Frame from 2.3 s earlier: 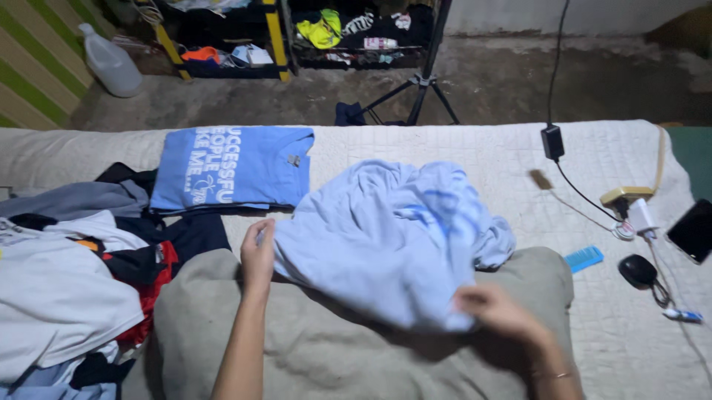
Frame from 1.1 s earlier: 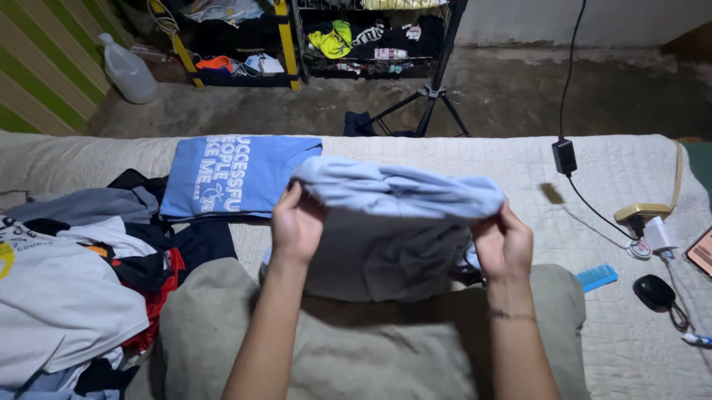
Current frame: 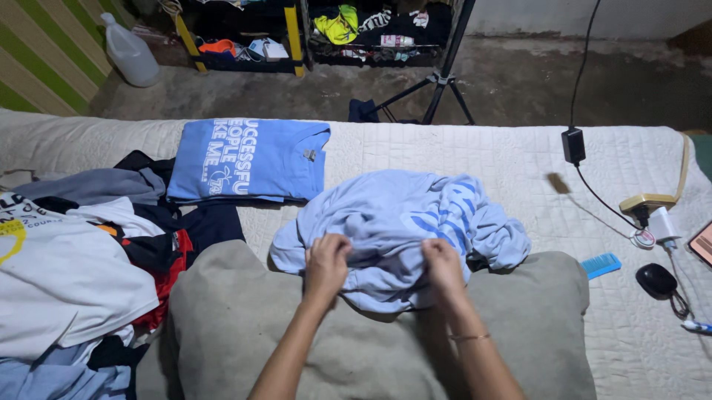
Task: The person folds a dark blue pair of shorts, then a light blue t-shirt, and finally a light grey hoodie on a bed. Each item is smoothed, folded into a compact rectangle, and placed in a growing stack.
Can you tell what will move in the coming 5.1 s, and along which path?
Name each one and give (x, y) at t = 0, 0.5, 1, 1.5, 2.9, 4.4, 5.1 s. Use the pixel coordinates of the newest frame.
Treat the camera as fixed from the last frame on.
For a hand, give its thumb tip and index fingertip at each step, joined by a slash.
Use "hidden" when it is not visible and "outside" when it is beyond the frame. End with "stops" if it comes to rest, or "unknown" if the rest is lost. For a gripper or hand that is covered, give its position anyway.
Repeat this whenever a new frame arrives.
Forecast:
left hand: (346, 248)/(346, 244) (355, 221)/(356, 219) (402, 261)/(401, 256) (359, 216)/(358, 211) (390, 279)/(383, 274) (414, 312)/(409, 295) (392, 293)/(387, 279)
right hand: (425, 240)/(421, 244) (468, 231)/(474, 220) (431, 255)/(434, 250) (461, 230)/(459, 229) (416, 274)/(416, 269) (422, 263)/(428, 262) (458, 245)/(466, 234)

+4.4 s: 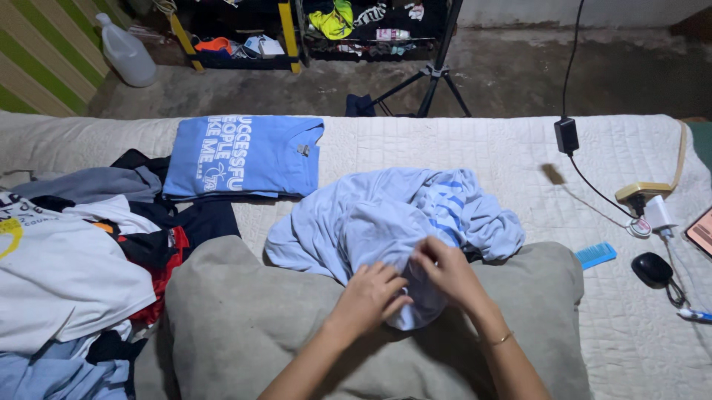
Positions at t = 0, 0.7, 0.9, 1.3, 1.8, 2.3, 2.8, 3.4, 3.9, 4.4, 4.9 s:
left hand: (405, 303)/(400, 286) (382, 284)/(377, 271) (385, 276)/(382, 267) (386, 267)/(383, 262) (326, 205)/(321, 199) (385, 272)/(385, 265) (384, 279)/(390, 270) (372, 275)/(386, 260) (325, 200)/(323, 196) (363, 255)/(362, 245) (358, 256)/(355, 252)
right hand: (413, 255)/(419, 253) (449, 236)/(456, 225) (420, 268)/(420, 257) (415, 259)/(416, 249) (475, 203)/(469, 205) (404, 262)/(405, 254) (422, 250)/(409, 244) (405, 273)/(418, 258) (464, 231)/(467, 229) (396, 281)/(401, 261) (388, 298)/(379, 289)

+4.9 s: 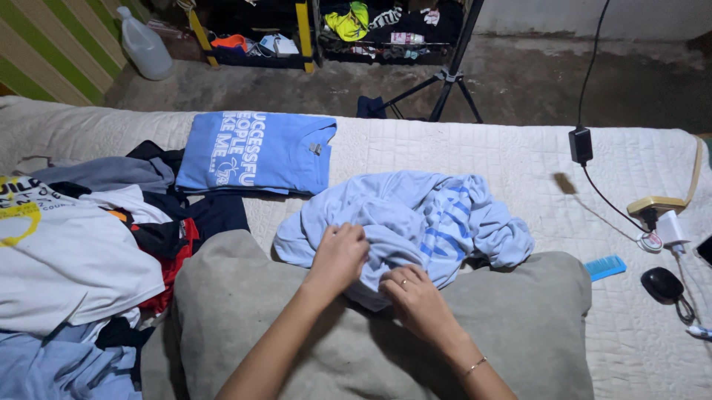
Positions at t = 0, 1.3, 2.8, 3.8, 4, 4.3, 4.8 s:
pale blue-grey hoodie with blue print: (400, 232) (400, 235) (397, 232) (398, 238) (399, 239) (388, 244) (388, 271)
left hand: (367, 256)/(363, 252) (348, 242)/(353, 233) (356, 252)/(354, 231) (393, 255)/(391, 238) (377, 246)/(370, 246) (346, 285)/(341, 287) (378, 269)/(384, 262)
right hand: (394, 300)/(386, 290) (417, 238)/(414, 242) (438, 268)/(438, 249) (405, 290)/(410, 301) (431, 249)/(443, 239) (405, 255)/(411, 238) (425, 297)/(427, 293)

